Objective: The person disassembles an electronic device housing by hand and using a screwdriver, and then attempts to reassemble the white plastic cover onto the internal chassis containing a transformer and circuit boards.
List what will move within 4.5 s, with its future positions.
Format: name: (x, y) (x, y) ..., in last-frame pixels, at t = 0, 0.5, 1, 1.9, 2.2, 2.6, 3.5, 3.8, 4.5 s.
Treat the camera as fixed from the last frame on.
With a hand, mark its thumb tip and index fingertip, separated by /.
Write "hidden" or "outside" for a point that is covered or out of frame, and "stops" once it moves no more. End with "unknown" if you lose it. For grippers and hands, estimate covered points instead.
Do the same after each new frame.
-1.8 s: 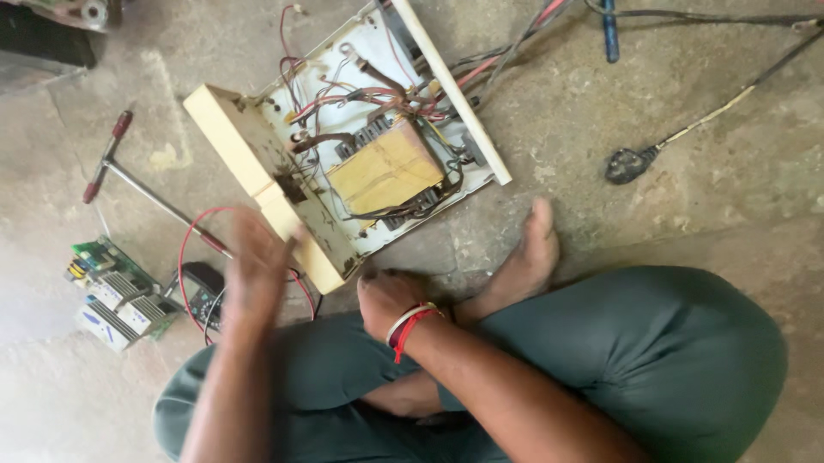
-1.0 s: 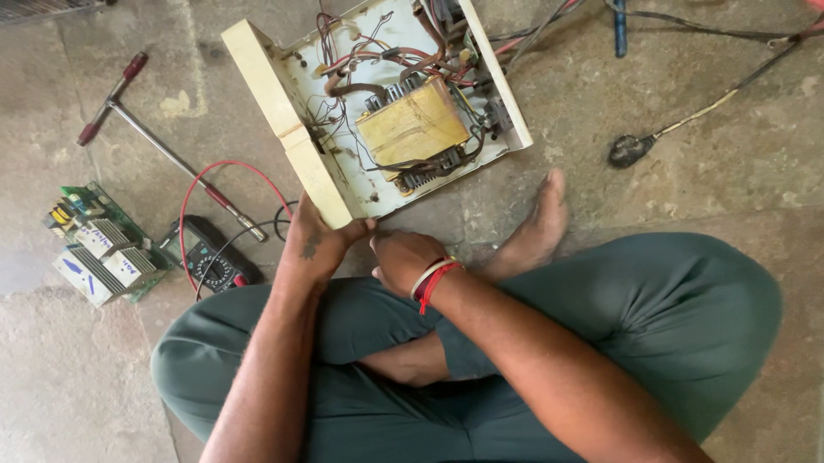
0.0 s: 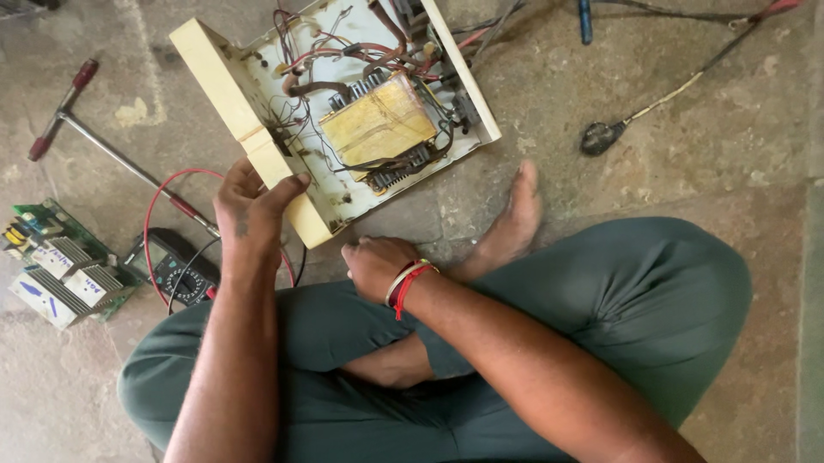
cream inverter chassis with transformer: (345, 109) (349, 107) (350, 103) (339, 48) (379, 39) (388, 62) (359, 79) stops
left hand: (302, 180)/(277, 153) (291, 169)/(279, 153) (325, 188)/(261, 177) (380, 135)/(276, 168) (331, 77)/(286, 82) (276, 92)/(299, 108) (193, 22)/(241, 27) (184, 34)/(250, 25) (199, 47)/(243, 36)
right hand: (352, 273)/(357, 261) (353, 272)/(359, 260) (364, 255)/(369, 236) (399, 203)/(393, 183) (501, 111)/(510, 104) (472, 70)/(486, 25) (463, 63)/(483, 49) stops

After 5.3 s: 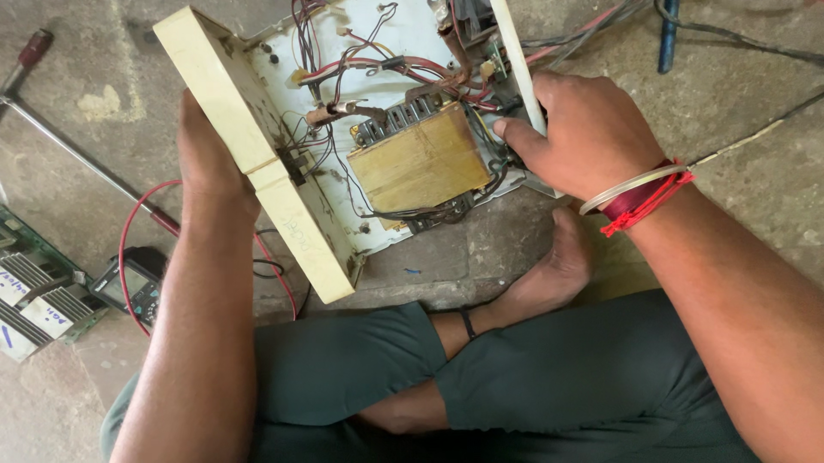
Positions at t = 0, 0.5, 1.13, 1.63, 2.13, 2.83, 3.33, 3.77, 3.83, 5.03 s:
cream inverter chassis with transformer: (371, 129) (373, 125) (363, 134) (362, 149) (343, 199) (475, 302) (474, 284) (450, 210) (456, 199) (424, 173)
left hand: (207, 82)/(238, 63) (208, 83)/(241, 67) (142, 97)/(223, 55) unknown
right hand: (500, 128)/(527, 115) (503, 125)/(522, 111) (518, 140)/(524, 133) (446, 206)/(445, 199) (423, 248)/(444, 239) (591, 300)/(584, 232) outside outside outside outside

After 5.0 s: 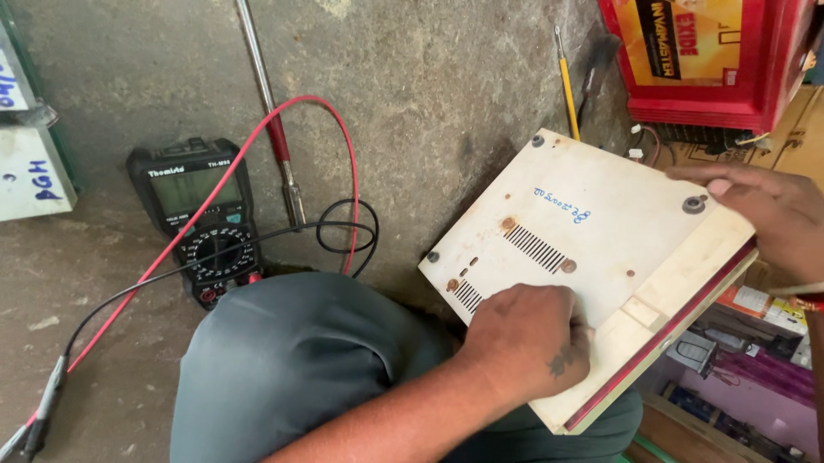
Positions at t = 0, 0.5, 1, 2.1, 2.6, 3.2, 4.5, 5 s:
cream inverter chassis with transformer: (592, 270) (599, 252) (591, 259) (588, 247) (635, 273) (644, 360) (650, 354) (670, 354)
left hand: (581, 336)/(563, 339) (525, 335)/(522, 320) (509, 355)/(545, 242) (497, 320)/(525, 240) (513, 369)/(559, 267) (629, 411)/(555, 358) (636, 424)/(569, 373) (646, 450)/(569, 405)
right hand: (710, 195)/(688, 181) (566, 411)/(578, 337) (547, 432)/(547, 349) (531, 400)/(541, 339) (685, 340)/(697, 298) (640, 428)/(578, 386) (609, 447)/(571, 406) (629, 449)/(582, 420)

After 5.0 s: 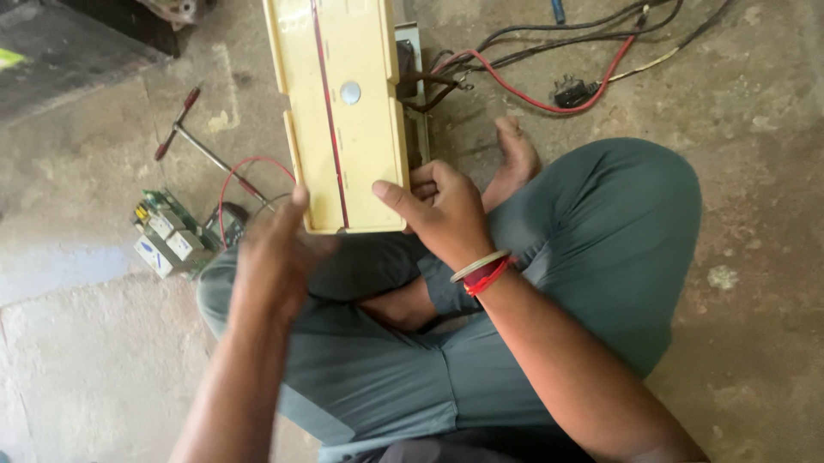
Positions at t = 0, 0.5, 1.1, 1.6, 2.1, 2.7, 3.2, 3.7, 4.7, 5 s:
cream inverter chassis with transformer: (348, 103) (343, 111) (337, 116) (346, 113) (339, 116) (331, 125) (348, 119) (359, 124) (385, 118) (380, 142)
left hand: (305, 195)/(324, 201) (322, 217)/(337, 212) (299, 225)/(358, 218) (312, 216)/(349, 220) (322, 217)/(344, 219) (324, 224)/(360, 234) (342, 218)/(367, 244) (329, 45)/(280, 27) outside outside/(311, 31)
right hand: (384, 189)/(403, 191) (374, 203)/(411, 212) (370, 195)/(405, 215) (371, 192)/(410, 216) (390, 166)/(393, 170) (364, 168)/(393, 138) (378, 166)/(405, 135) (393, 159)/(419, 134) (446, 17)/(399, 31) outside/(372, 11)

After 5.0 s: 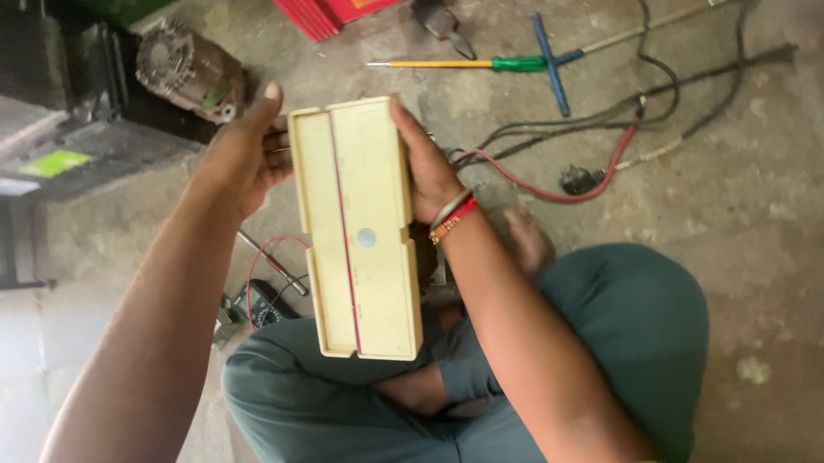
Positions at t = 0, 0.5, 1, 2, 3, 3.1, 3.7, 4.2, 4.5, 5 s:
cream inverter chassis with transformer: (358, 231) (352, 241) (342, 227) (343, 230) (356, 227) (355, 231) (259, 240) (285, 225) (303, 202) (295, 188)
left hand: (274, 96)/(295, 128) (276, 139)/(294, 137) (241, 135)/(249, 109) (263, 136)/(282, 113) (381, 357)/(273, 284) (373, 352)/(272, 283) (202, 270)/(219, 252) (186, 239)/(248, 219) (197, 226)/(254, 214) (230, 197)/(237, 195)
right hand: (396, 100)/(350, 115) (381, 90)/(326, 108) (405, 34)/(329, 97) (377, 46)/(324, 94) (428, 199)/(438, 188) (422, 201)/(435, 193) (301, 213)/(300, 196) (345, 215)/(331, 162) (341, 223)/(338, 197) (341, 232)/(339, 184)

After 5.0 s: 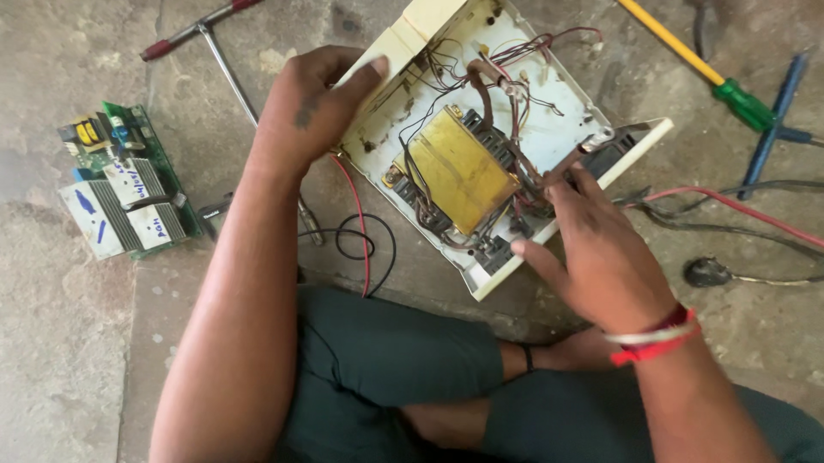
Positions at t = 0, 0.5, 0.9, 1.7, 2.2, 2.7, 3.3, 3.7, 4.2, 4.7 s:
cream inverter chassis with transformer: (487, 135) (486, 116) (483, 122) (471, 135) (471, 135) (464, 137) (467, 138) (471, 141) (467, 135) (468, 133)
left hand: (371, 66)/(363, 60) (295, 102)/(312, 88) (299, 141)/(310, 123) (322, 136)/(315, 128) (331, 127)/(328, 105) (343, 159)/(328, 107) (340, 149)/(333, 104) (340, 158)/(333, 108) (341, 162)/(333, 109) (336, 169)/(335, 117)
right hand: (519, 243)/(554, 179) (506, 293)/(510, 236) (503, 304)/(510, 244) (496, 297)/(502, 234) (489, 296)/(498, 231) (486, 301)/(495, 232) (485, 302)/(494, 236) (463, 289)/(481, 236) (450, 277)/(464, 230) (468, 272)/(477, 263)

